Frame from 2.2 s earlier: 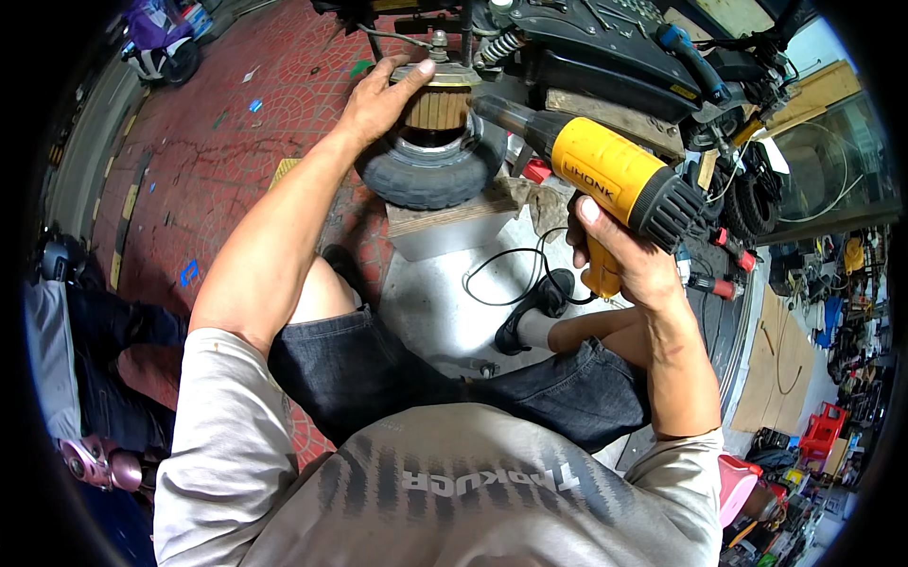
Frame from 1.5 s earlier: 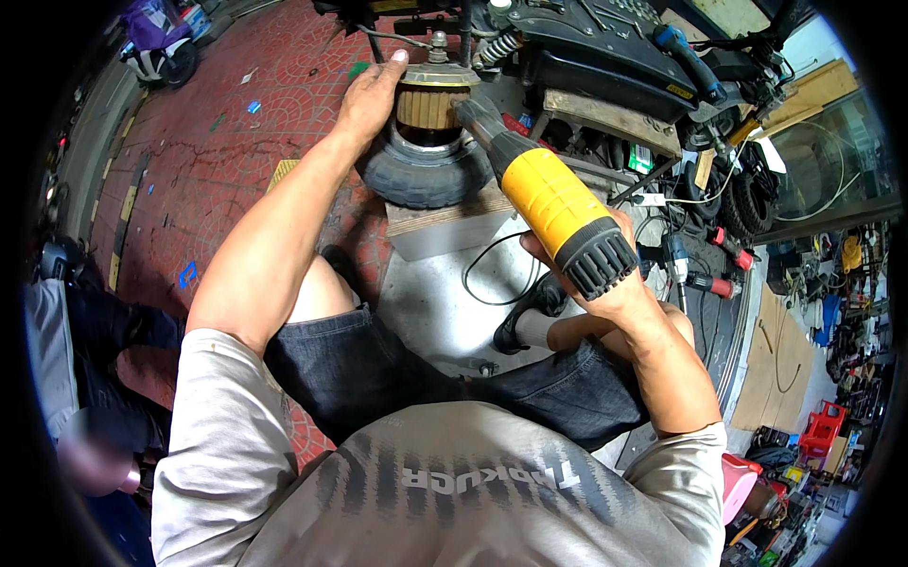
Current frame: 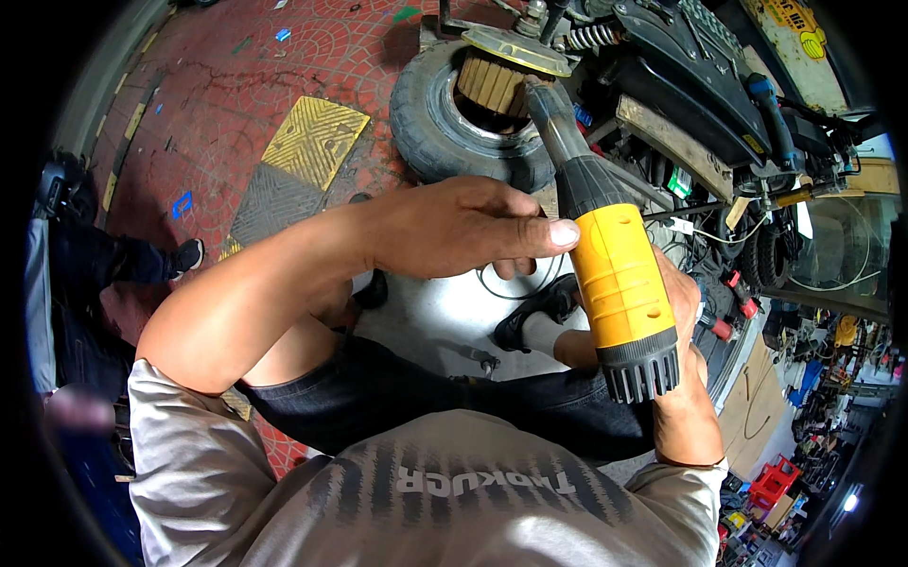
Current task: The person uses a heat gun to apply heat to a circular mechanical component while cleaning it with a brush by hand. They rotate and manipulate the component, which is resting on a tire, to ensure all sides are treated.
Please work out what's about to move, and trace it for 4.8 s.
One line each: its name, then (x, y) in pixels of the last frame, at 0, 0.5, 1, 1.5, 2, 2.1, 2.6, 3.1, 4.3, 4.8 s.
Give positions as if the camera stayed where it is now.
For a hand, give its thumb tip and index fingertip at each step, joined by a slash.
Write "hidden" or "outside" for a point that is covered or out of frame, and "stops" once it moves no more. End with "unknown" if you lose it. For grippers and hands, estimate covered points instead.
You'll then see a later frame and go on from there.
yellow and black heat gun: (613, 262) (596, 263) (587, 255) (587, 255) (585, 257) (585, 258) (581, 259) (579, 258) (571, 262) (571, 264)
left hand: (573, 235)/(540, 261) (578, 234)/(527, 262) (567, 227)/(540, 240) (568, 227)/(538, 239) (573, 223)/(538, 250) (576, 221)/(535, 248) (583, 216)/(528, 255) (570, 225)/(532, 227) (571, 235)/(525, 241) (569, 236)/(521, 247)
right hand: (573, 311)/(590, 267) (562, 317)/(584, 271) (562, 312)/(583, 263) (564, 310)/(587, 264) (559, 320)/(584, 269) (559, 318)/(585, 270) (561, 311)/(596, 282) (559, 315)/(594, 280) (556, 324)/(586, 276) (559, 322)/(586, 277)

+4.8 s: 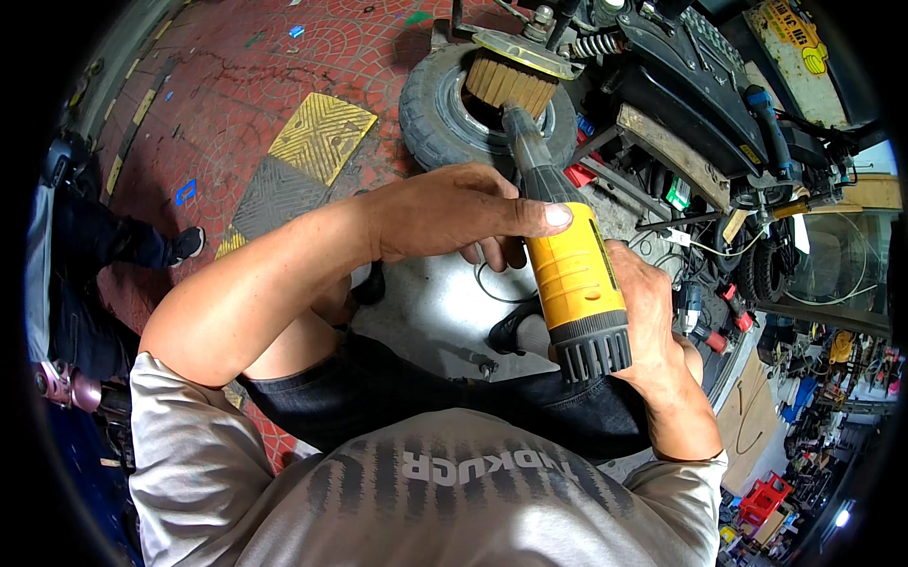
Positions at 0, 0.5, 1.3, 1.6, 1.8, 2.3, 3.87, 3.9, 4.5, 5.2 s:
yellow and black heat gun: (569, 254) (570, 255) (580, 253) (586, 253) (585, 254) (569, 254) (626, 228) (624, 226) (617, 228) (621, 215)
left hand: (567, 222)/(521, 238) (572, 225)/(523, 240) (581, 226)/(531, 235) (585, 221)/(539, 229) (585, 224)/(541, 231) (567, 194)/(543, 247) (603, 206)/(571, 240) (603, 205)/(571, 239) (588, 210)/(560, 240) (442, 153)/(442, 110)
right hand: (556, 312)/(583, 269) (557, 314)/(586, 273) (559, 315)/(592, 271) (561, 313)/(594, 269) (564, 313)/(594, 270) (575, 308)/(598, 269) (592, 291)/(613, 256) (591, 290)/(612, 256) (594, 295)/(614, 252) (613, 290)/(634, 266)

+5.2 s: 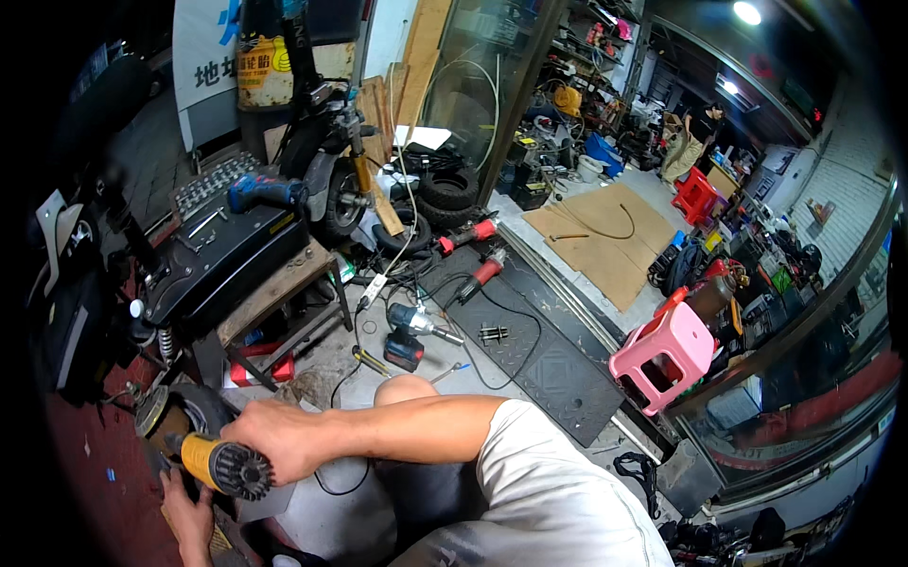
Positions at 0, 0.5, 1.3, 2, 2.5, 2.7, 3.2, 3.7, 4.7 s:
yellow and black heat gun: (207, 459) (208, 470) (229, 439) (221, 439) (255, 411) (247, 405) (217, 473) (223, 452) (236, 454)
left hand: (202, 490)/(178, 472) (221, 490)/(178, 463) (228, 474)/(208, 473) (258, 487)/(240, 480) (343, 528)/(331, 523) (354, 532)/(343, 525) (297, 518)/(286, 492) (195, 462)/(215, 441) (203, 467)/(231, 462)
right hand: (257, 477)/(249, 454) (267, 488)/(246, 465) (264, 475)/(250, 447) (258, 478)/(244, 448) (286, 455)/(275, 438) (284, 450)/(265, 431) (265, 494)/(249, 467) (268, 484)/(263, 458) (272, 482)/(256, 452)

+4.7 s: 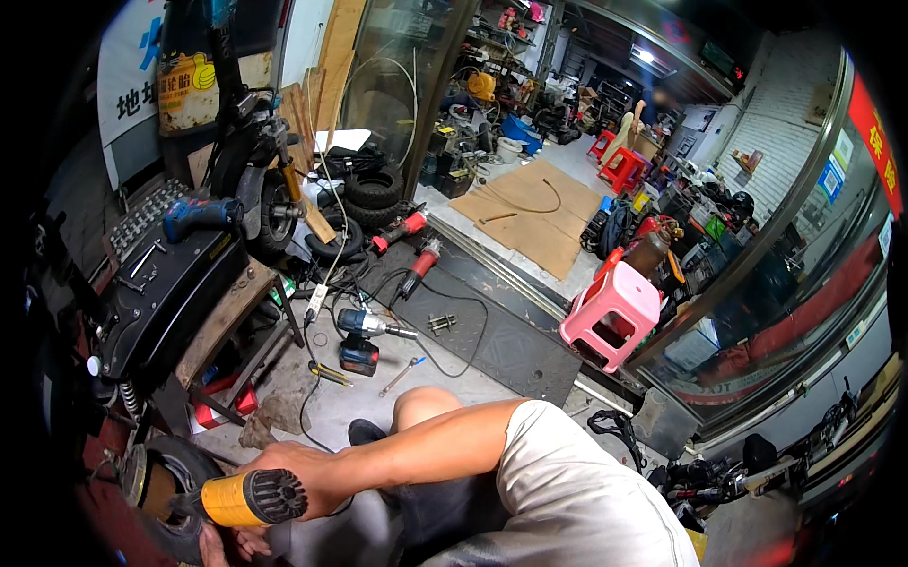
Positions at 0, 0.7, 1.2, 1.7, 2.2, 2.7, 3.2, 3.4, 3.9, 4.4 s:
yellow and black heat gun: (233, 499) (261, 480) (261, 475) (234, 454) (240, 452) (234, 442) (239, 451) (239, 449) (237, 449) (225, 488)
left hand: (204, 524)/(227, 510) (161, 526)/(147, 520) (178, 517)/(152, 518) (170, 505)/(144, 509) (166, 496)/(145, 497) (156, 493)/(144, 496) (151, 495)/(142, 494) (151, 496)/(142, 493) (150, 500)/(144, 498) (148, 512)/(142, 504)
right hand: (277, 519)/(252, 492) (301, 496)/(272, 479) (285, 508)/(265, 490) (251, 494)/(234, 465) (256, 489)/(248, 469) (246, 480)/(245, 467) (252, 485)/(253, 472) (252, 485)/(253, 472) (252, 488)/(251, 472) (255, 513)/(255, 487)

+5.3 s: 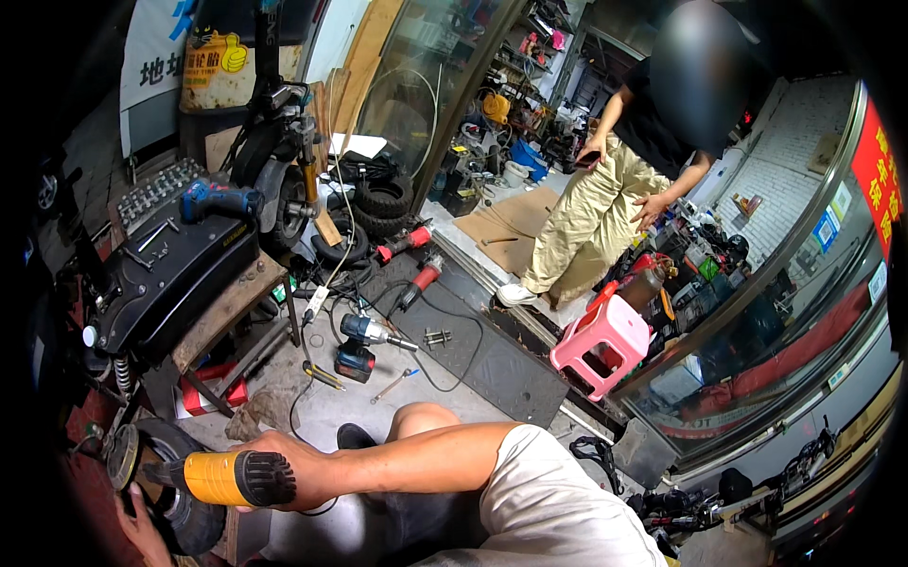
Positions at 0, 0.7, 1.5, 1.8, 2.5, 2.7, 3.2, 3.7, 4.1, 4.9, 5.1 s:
yellow and black heat gun: (216, 478) (220, 488) (214, 473) (218, 480) (256, 485) (258, 482) (256, 485) (259, 468) (250, 461) (248, 462) (243, 470)
right hand: (251, 509)/(233, 478) (255, 513)/(247, 486) (254, 510)/(251, 478) (259, 511)/(246, 481) (289, 501)/(271, 489) (289, 498)/(276, 485) (284, 513)/(264, 495) (290, 500)/(271, 485) (272, 503)/(260, 484) (263, 502)/(248, 476) (259, 511)/(248, 487)

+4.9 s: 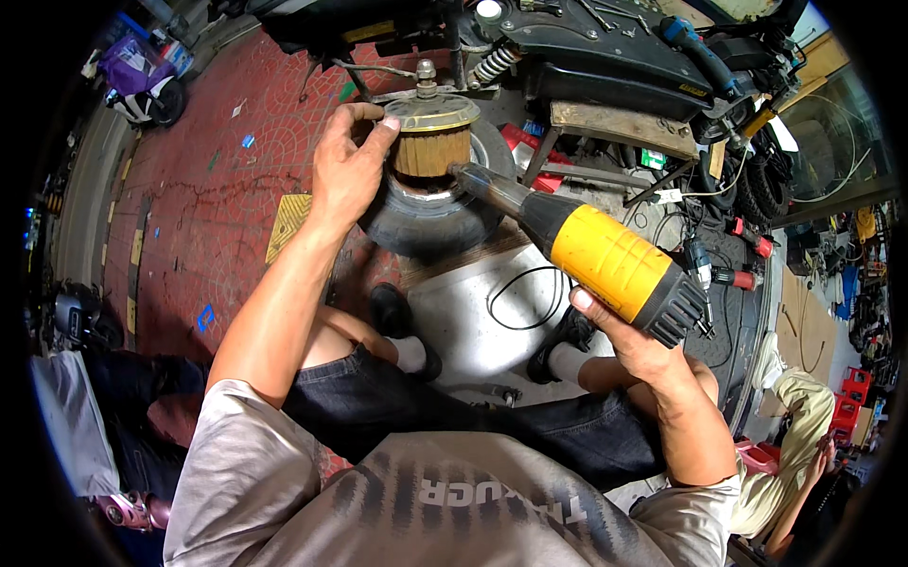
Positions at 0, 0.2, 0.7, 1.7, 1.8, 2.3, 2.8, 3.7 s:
yellow and black heat gun: (603, 259) (590, 260) (557, 274) (526, 283) stops
right hand: (571, 300)/(579, 266) (558, 302)/(566, 272) (554, 321)/(551, 287) (525, 323)/(545, 277) (525, 324)/(546, 278) (524, 328)/(549, 277) (524, 327)/(547, 278) (535, 326)/(540, 276)

